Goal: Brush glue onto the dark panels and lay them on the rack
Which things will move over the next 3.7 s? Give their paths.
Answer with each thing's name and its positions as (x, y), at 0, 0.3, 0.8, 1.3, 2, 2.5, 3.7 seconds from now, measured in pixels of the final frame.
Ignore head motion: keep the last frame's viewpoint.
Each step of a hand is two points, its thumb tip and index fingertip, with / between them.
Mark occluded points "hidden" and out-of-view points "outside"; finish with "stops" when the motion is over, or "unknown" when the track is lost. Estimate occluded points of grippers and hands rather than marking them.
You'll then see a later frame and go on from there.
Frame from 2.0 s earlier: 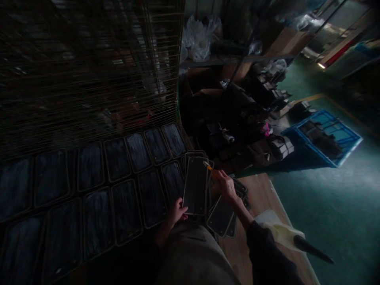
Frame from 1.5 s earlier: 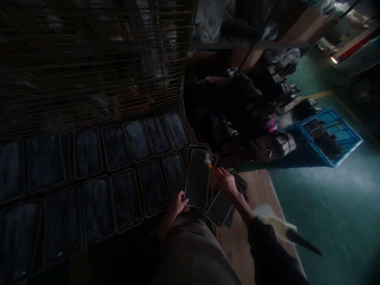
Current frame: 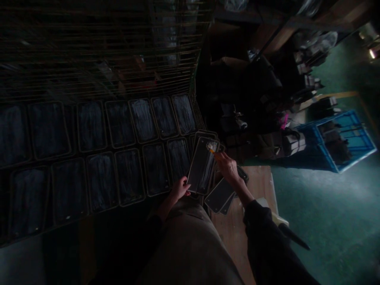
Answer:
orange-handled glue brush: (216, 155) (200, 190) (213, 147) (199, 176) (221, 153) (211, 195) (218, 147)
right hand: (217, 158)/(212, 155) (208, 192)/(203, 192) (216, 149)/(213, 146) (205, 180)/(200, 178) (226, 159)/(222, 154) (214, 199)/(211, 198) (221, 153)/(217, 149)

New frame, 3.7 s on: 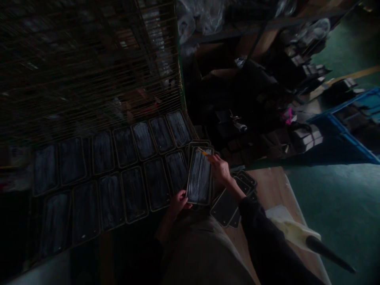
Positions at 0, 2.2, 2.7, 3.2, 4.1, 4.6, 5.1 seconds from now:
orange-handled glue brush: (206, 154) hidden hidden (197, 173) (214, 162) (201, 198) (203, 173)
dark rectangular panel: (199, 176) (88, 151) (94, 153) stops
left hand: (190, 197)/(187, 193) (74, 169)/(76, 164) (82, 171)/(79, 168) unknown

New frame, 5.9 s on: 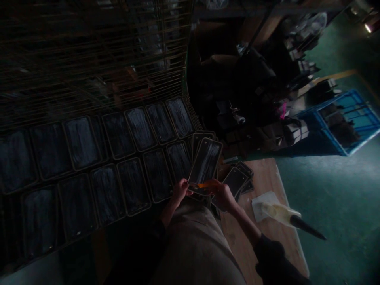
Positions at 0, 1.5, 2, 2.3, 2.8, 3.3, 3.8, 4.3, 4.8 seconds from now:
orange-handled glue brush: (202, 186) (207, 167) (219, 160) (212, 191) (206, 193) (217, 191) (218, 183) (209, 188) (209, 175)
right hand: (209, 186)/(204, 185) (211, 173)/(206, 170) (223, 167)/(219, 163) (216, 198)/(212, 195) (214, 195)/(210, 193) (225, 192)/(221, 191) (224, 189)/(220, 184) (217, 189)/(214, 187) (216, 174)/(213, 174)

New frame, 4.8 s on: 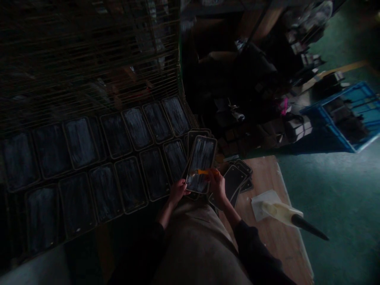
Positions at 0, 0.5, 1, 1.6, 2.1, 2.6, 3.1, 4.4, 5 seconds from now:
orange-handled glue brush: (202, 173) (213, 157) (218, 155) (221, 154) (213, 145) (230, 153) hidden (213, 165) (213, 165)
dark rectangular panel: (201, 165) (200, 165) (200, 165) (201, 165) (201, 166) (202, 166) (208, 147) (156, 121) (156, 121)
left hand: (188, 184)/(188, 183) (189, 184)/(188, 183) (191, 184)/(188, 183) (191, 185)/(187, 182) (191, 185)/(188, 182) (190, 185)/(189, 182) (186, 173)/(188, 163) (97, 153)/(94, 152) (115, 163)/(112, 165)
right hand: (209, 172)/(207, 172) (218, 165)/(215, 161) (223, 164)/(220, 158) (228, 155)/(225, 153) (217, 153)/(213, 149) (233, 164)/(231, 156) unknown

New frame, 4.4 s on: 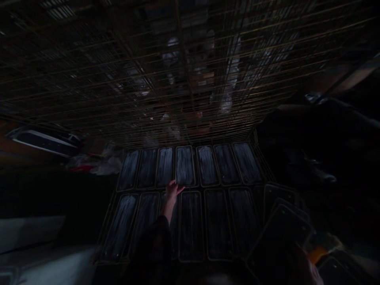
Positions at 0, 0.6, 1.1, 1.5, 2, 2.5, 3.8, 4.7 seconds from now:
orange-handled glue brush: (316, 254) (319, 255) outside outside outside outside outside outside
dark rectangular panel: (279, 241) (279, 241) (291, 256) (296, 257) (301, 257) (299, 256) (295, 254) (304, 258)
left hand: (179, 183)/(176, 181) (189, 197)/(186, 198) (272, 277)/(259, 266) (277, 282)/(265, 270) outside/(273, 275) (278, 282)/(273, 276) (275, 280)/(270, 273) (284, 280)/(273, 274)
right hand: (296, 261)/(294, 249) (301, 264)/(297, 248) outside outside outside outside outside outside

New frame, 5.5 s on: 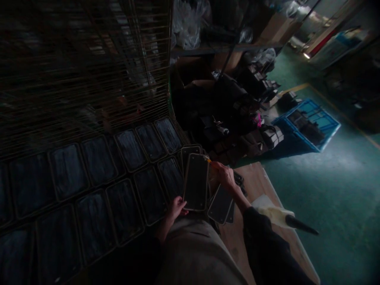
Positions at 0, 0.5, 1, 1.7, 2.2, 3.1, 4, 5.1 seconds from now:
orange-handled glue brush: (214, 164) (209, 183) (204, 184) (199, 181) (194, 184) (204, 166) (206, 166) (196, 203)
right hand: (215, 168)/(210, 165) (212, 187)/(208, 186) (209, 185)/(205, 184) (203, 180)/(200, 179) (197, 188)/(193, 186) (206, 171)/(204, 169) (208, 170)/(204, 167) (201, 207)/(197, 206)

